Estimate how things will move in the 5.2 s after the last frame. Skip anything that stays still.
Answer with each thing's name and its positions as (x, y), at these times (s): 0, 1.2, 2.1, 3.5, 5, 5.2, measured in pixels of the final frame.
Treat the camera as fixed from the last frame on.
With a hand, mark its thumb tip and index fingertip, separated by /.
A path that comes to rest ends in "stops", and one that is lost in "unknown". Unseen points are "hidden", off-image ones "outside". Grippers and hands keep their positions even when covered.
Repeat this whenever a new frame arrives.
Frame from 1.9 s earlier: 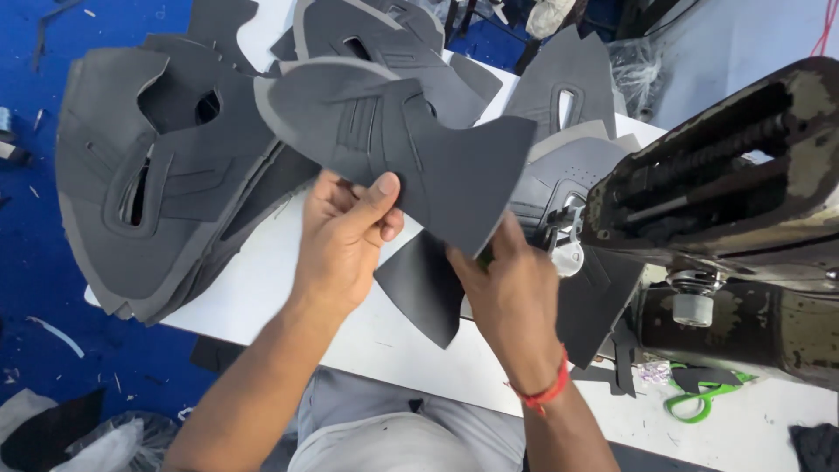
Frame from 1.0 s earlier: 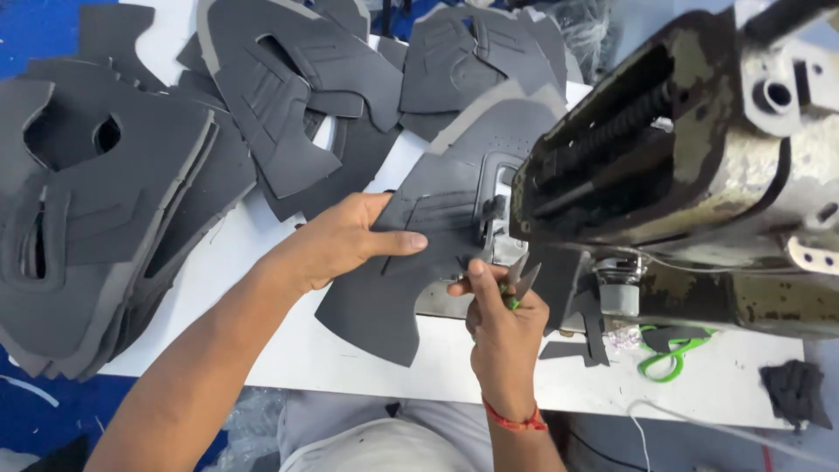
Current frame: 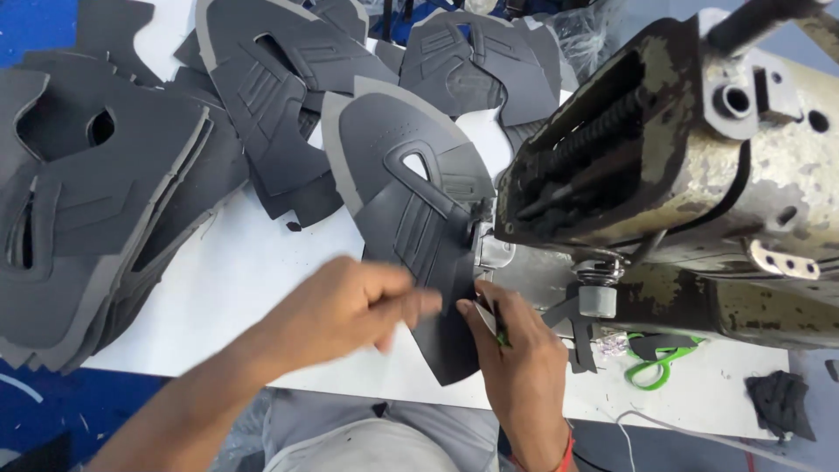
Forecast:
dark gray shoe upper: (422, 216) (432, 250) (433, 201) (418, 93) (419, 171) (419, 171)
dark gray shoe upper: (63, 210) (63, 210) (63, 210) (63, 210) (290, 272) (422, 355)
green thread snips: (496, 321) hidden (544, 310) hidden (585, 388) (610, 411)
small black overlay strip: hidden hidden hidden hidden (565, 354) (581, 372)
left hand: (442, 308)/(395, 342) (464, 235)/(474, 219) (440, 269)/(450, 217) (438, 179)/(429, 132) (275, 319)/(281, 292) (388, 357)/(368, 363)
right hand: (464, 306)/(484, 286) (502, 261)/(514, 229) (495, 294)/(512, 288) (549, 291)/(560, 290) (545, 366)/(551, 360) (560, 379)/(564, 382)

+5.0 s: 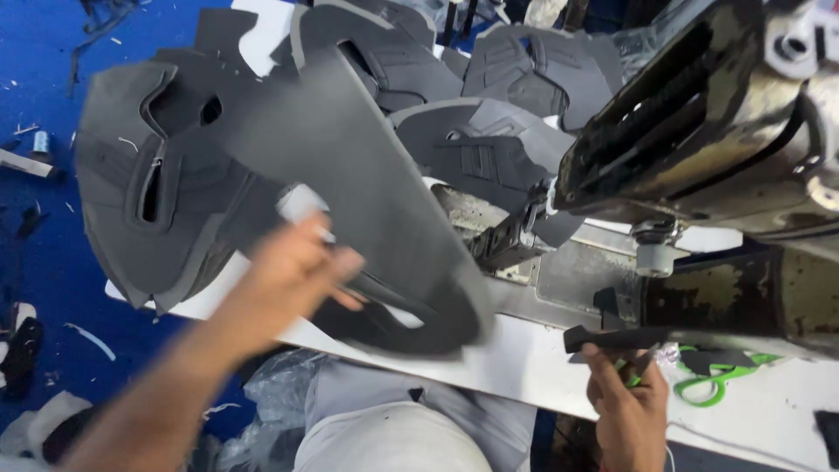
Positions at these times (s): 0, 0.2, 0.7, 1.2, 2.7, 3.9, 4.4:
dark gray shoe upper: (367, 223) (474, 321) (470, 319) (463, 315) (492, 291) (515, 238) (517, 218)
green thread snips: (634, 374) (662, 393) (542, 356) (534, 354) (581, 285) (606, 255) hidden
small black overlay strip: (613, 340) (632, 353) (507, 318) (500, 309) (514, 275) (523, 227) (529, 183)
left hand: (353, 260)/(356, 241) (443, 318)/(423, 324) (466, 318)/(454, 343) (479, 330)/(449, 338) (501, 319)/(493, 312) (507, 255)/(495, 226) (519, 225)/(514, 206)
right hand: (593, 350)/(598, 345) (609, 360)/(613, 363) (503, 349)/(504, 353) (498, 343)/(500, 346) (522, 280)/(579, 285) (596, 269)/(556, 234) (592, 225)/(572, 192)

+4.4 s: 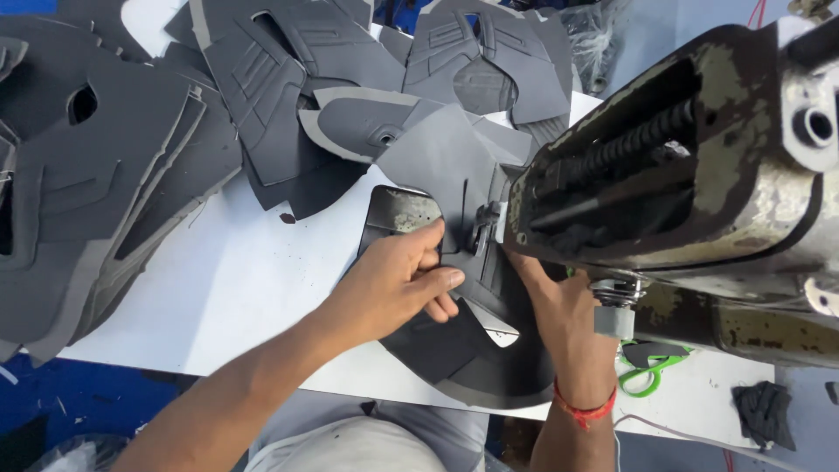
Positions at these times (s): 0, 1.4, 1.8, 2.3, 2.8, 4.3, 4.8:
dark gray shoe upper: (387, 128) (387, 128) (387, 128) (387, 128) (484, 145) (304, 317) (213, 67)
dark gray shoe upper: (459, 256) (451, 257) (432, 232) (431, 239) (424, 237) (418, 253) (418, 253)
green thread snips: hidden hidden hidden (534, 307) (620, 396) (416, 325) (541, 382)
left hand: (459, 272)/(456, 242) (486, 164)/(463, 157) (405, 226)/(373, 167) (391, 252)/(376, 216) (439, 359)/(429, 327) (319, 344)/(300, 324) (391, 108)/(336, 8)
right hand: (538, 260)/(517, 227) (538, 238)/(563, 209) (540, 273)/(552, 266) (477, 281)/(503, 293) (564, 352)/(576, 360) (394, 318)/(427, 314) (495, 350)/(513, 346)

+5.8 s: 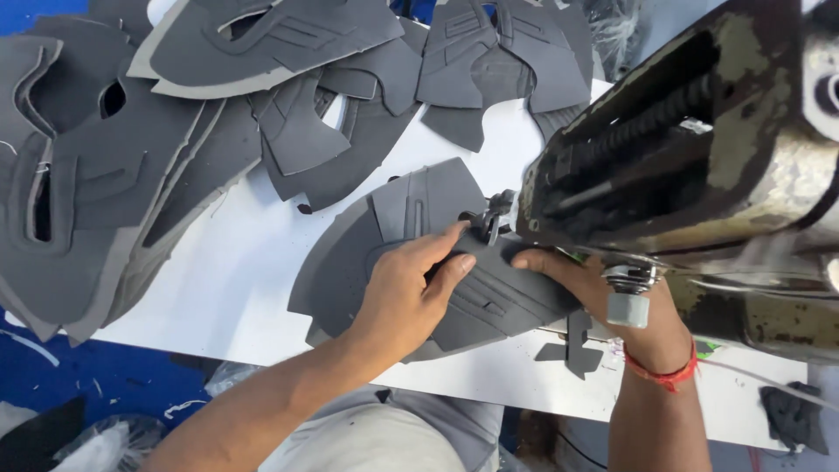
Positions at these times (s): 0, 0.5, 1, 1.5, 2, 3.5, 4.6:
dark gray shoe upper: (439, 262) (442, 234) (453, 207) (456, 202) (467, 182) (450, 138) (450, 138)
dark gray shoe upper: (76, 184) (76, 184) (76, 184) (76, 184) (76, 184) (62, 213) (391, 333)
green thread snips: (563, 297) (545, 278) (550, 304) (573, 320) (583, 272) (611, 343) (598, 420)
small black overlay strip: hidden hidden hidden hidden hidden (595, 341) (574, 381)
left hand: (472, 261)/(463, 225) (484, 223)/(497, 217) (435, 277)/(427, 187) (458, 255)/(467, 191) (469, 212)/(483, 158) (93, 194)/(64, 143) (360, 353)/(349, 346)
right hand: (519, 261)/(537, 234) (493, 277)/(524, 247) (499, 290)/(545, 284) (523, 292)/(545, 281) (552, 249)/(559, 251) (589, 332)/(607, 314) (555, 394)/(566, 382)

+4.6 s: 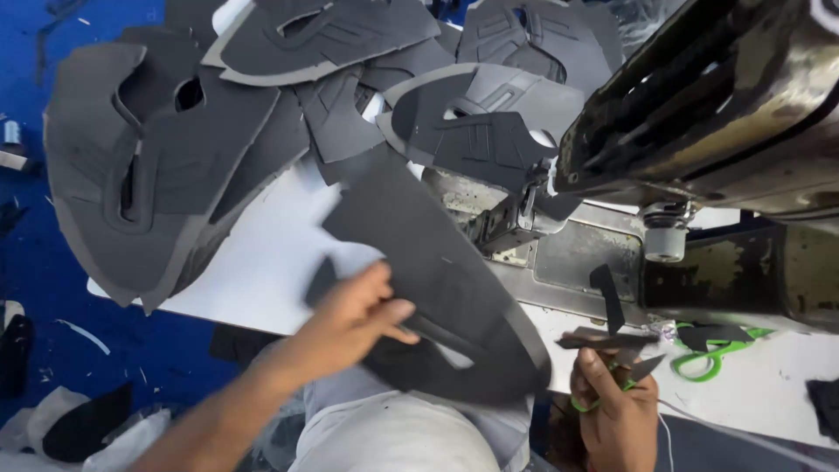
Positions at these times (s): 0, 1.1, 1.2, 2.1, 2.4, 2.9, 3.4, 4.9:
dark gray shoe upper: (433, 288) (462, 288) (462, 287) (483, 302) (482, 295) (480, 254) (488, 221) (517, 166)
green thread snips: (632, 378) (527, 339) (526, 339) (563, 327) (563, 323) (554, 284) (560, 277) (598, 236)
small black overlay strip: (606, 342) (496, 297) (495, 294) (491, 300) (491, 293) (493, 269) (501, 262) (515, 204)
left hand: (405, 303)/(395, 299) (476, 319)/(458, 323) (478, 331)/(461, 324) (473, 332)/(475, 316) (475, 326)/(479, 306) (481, 306)/(489, 276) (490, 294)/(493, 269) (503, 232)/(496, 208)
right hand: (589, 355)/(598, 345) (495, 331)/(492, 332) (496, 330)/(493, 331) (531, 313)/(543, 295) (533, 309)/(546, 295) (507, 274)/(558, 273) (515, 263)/(567, 267) (559, 235)/(586, 217)

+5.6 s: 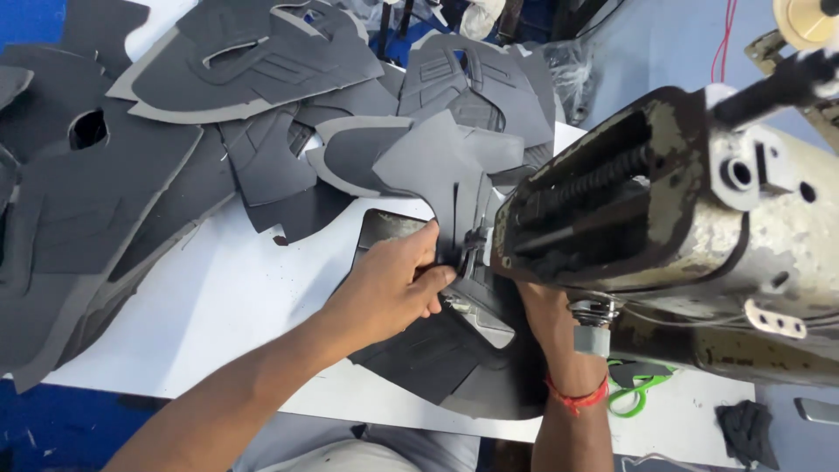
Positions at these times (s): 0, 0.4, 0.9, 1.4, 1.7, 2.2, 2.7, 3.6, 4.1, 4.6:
dark gray shoe upper: (374, 147) (374, 147) (374, 147) (374, 147) (336, 176) (267, 252) (187, 86) (303, 72) stops
dark gray shoe upper: (452, 262) (464, 254) (462, 246) (412, 277) (412, 277) (412, 277) (412, 277) (410, 258) (419, 253) (415, 310)
green thread snips: hidden hidden hidden (569, 360) (513, 367) (400, 317) (422, 387) (556, 372) (478, 376) hidden
small black overlay strip: (465, 216) (471, 195) (463, 182) hidden hidden hidden hidden hidden hidden hidden
left hand: (454, 273)/(429, 268) (453, 245)/(433, 246) (461, 204)/(434, 233) (306, 309)/(313, 289) (359, 288)/(404, 205) (338, 280)/(293, 262) (370, 156)/(354, 93) (399, 318)/(400, 325) (396, 287)/(341, 333) (455, 327)/(436, 283)
right hand: (518, 267)/(507, 248) (522, 248)/(550, 214) (575, 271)/(593, 260) (588, 362)/(556, 356) (512, 374)/(515, 362) (377, 310)/(414, 291) (383, 388)/(409, 376) (527, 342)/(524, 331) (455, 361)/(473, 327) (497, 314)/(514, 282)

